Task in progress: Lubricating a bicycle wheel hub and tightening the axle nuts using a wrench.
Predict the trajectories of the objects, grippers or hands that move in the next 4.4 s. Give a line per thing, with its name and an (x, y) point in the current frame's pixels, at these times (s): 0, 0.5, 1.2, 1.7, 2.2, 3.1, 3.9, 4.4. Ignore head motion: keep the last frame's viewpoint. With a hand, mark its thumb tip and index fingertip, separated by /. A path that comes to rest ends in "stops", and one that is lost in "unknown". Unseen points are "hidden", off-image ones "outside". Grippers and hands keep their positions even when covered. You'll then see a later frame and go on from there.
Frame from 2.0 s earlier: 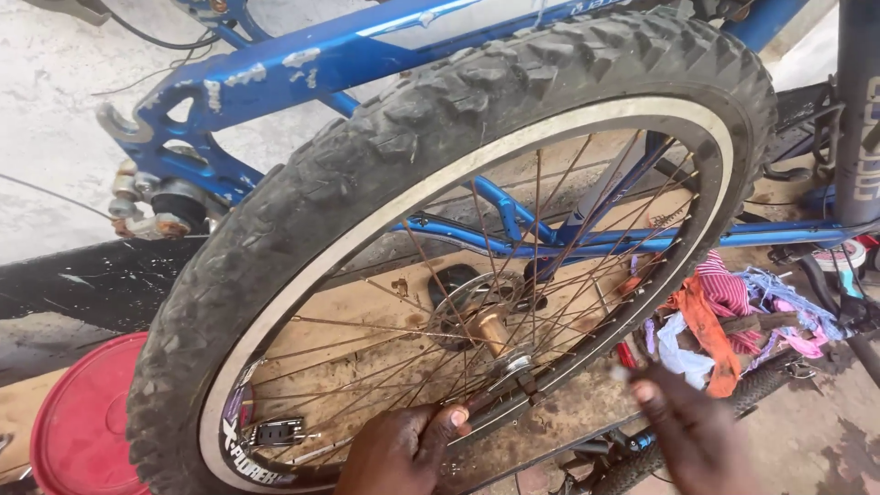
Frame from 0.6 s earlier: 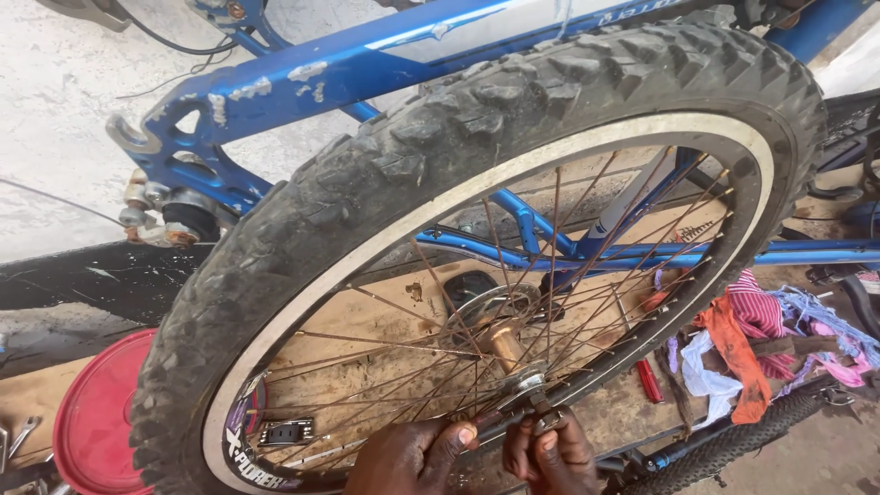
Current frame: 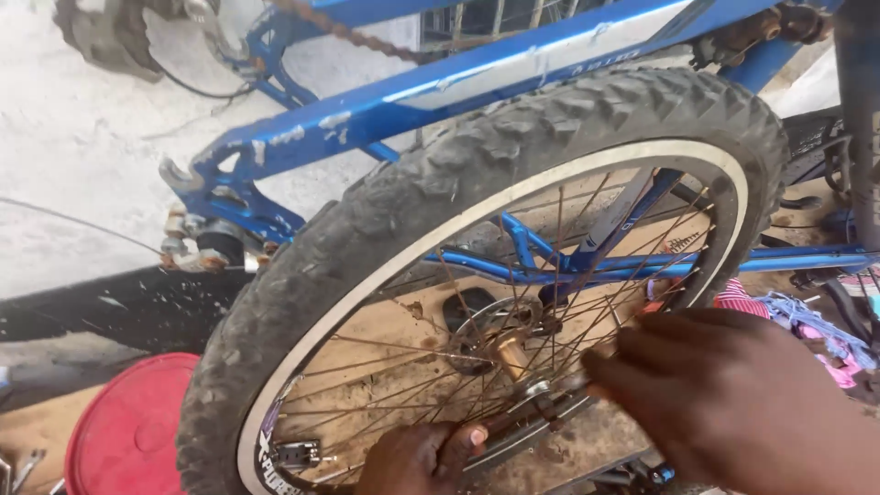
silver wrench: (577, 381) (570, 433) (557, 396) (595, 401) (563, 437) (587, 368) (574, 429) (574, 423)
dark flat cone wrench: (503, 421) (519, 418) (517, 417) (522, 416) (517, 420) (505, 414) (521, 412) (525, 412)
left hand: (483, 424)/(481, 461) (495, 424)/(495, 457) (492, 421)/(494, 447) (497, 420)/(471, 452) (496, 418)/(491, 450) (486, 414)/(481, 443) (499, 415)/(496, 447) (500, 412)/(498, 445)
right hand: (622, 415)/(590, 377) (568, 446)/(553, 445) (619, 431)/(589, 424) (646, 427)/(623, 410) (564, 441)/(539, 445) (582, 431)/(596, 443) (576, 438)/(549, 437) (572, 428)/(550, 432)

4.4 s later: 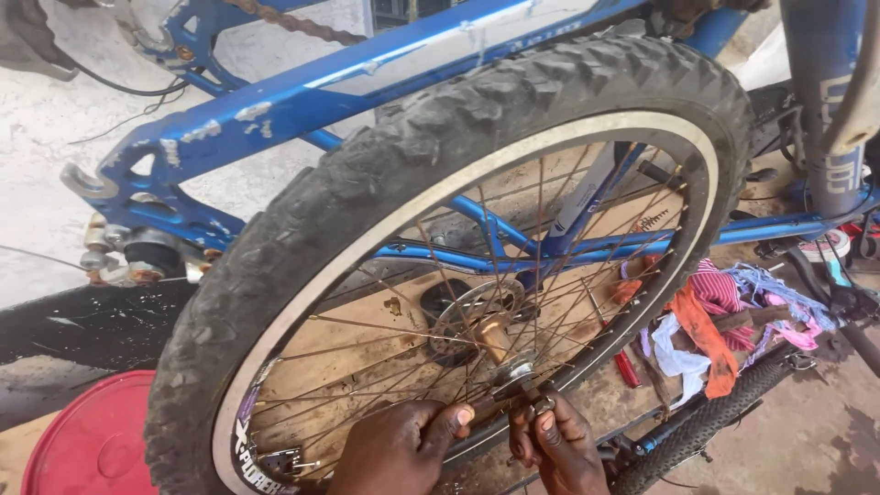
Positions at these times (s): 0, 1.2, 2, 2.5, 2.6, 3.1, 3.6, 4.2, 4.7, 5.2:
silver wrench: (540, 408) (540, 409) (560, 395) (572, 387) (556, 416) (533, 406) (556, 417) (590, 433) (541, 416) (542, 424)
dark flat cone wrench: (490, 401) (483, 397) (467, 396) (477, 394) (480, 394) (476, 396) (462, 397) (472, 394) stops
left hand: (463, 405)/(464, 437) (454, 404)/(453, 428) (449, 399)/(434, 437) (451, 397)/(449, 433) (453, 397)/(451, 433) (453, 398)/(451, 434) (447, 399)/(443, 430) (451, 392)/(446, 433) (449, 392)/(440, 418) (450, 394)/(446, 428)
right hand: (539, 413)/(518, 419) (540, 417)/(525, 419) (520, 423)/(548, 433) (570, 403)/(553, 398) (554, 418)/(535, 427) (535, 409)/(513, 412) (523, 416)/(545, 443) (573, 401)/(528, 419) (522, 390)/(523, 398) (543, 419)/(524, 421)

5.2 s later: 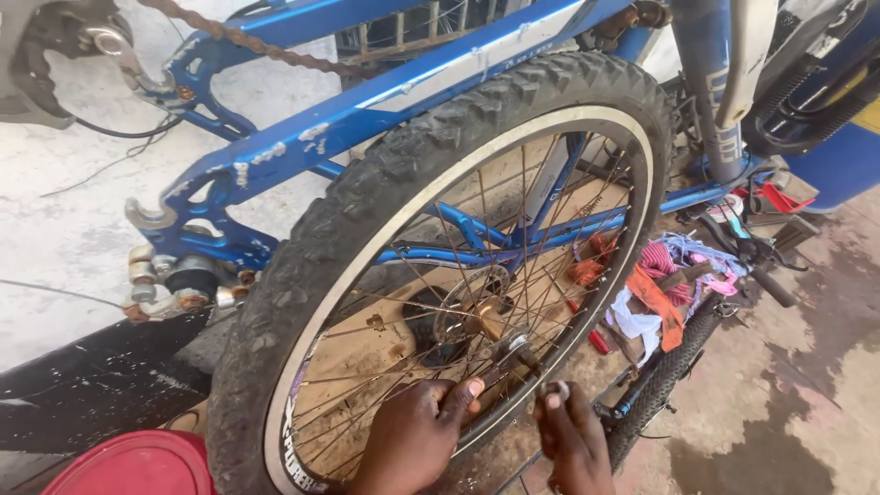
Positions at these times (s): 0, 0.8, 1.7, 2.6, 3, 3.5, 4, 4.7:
silver wrench: (554, 395) (530, 393) (596, 330) (612, 341) (622, 348) (577, 390) (535, 409) (544, 390)
right hand: (555, 389)/(538, 396) (539, 385)/(525, 380) (593, 341)/(595, 355) (598, 342)/(591, 362) (569, 324)/(557, 336) (546, 360)/(531, 401) (530, 373)/(542, 380) (537, 370)/(544, 379)

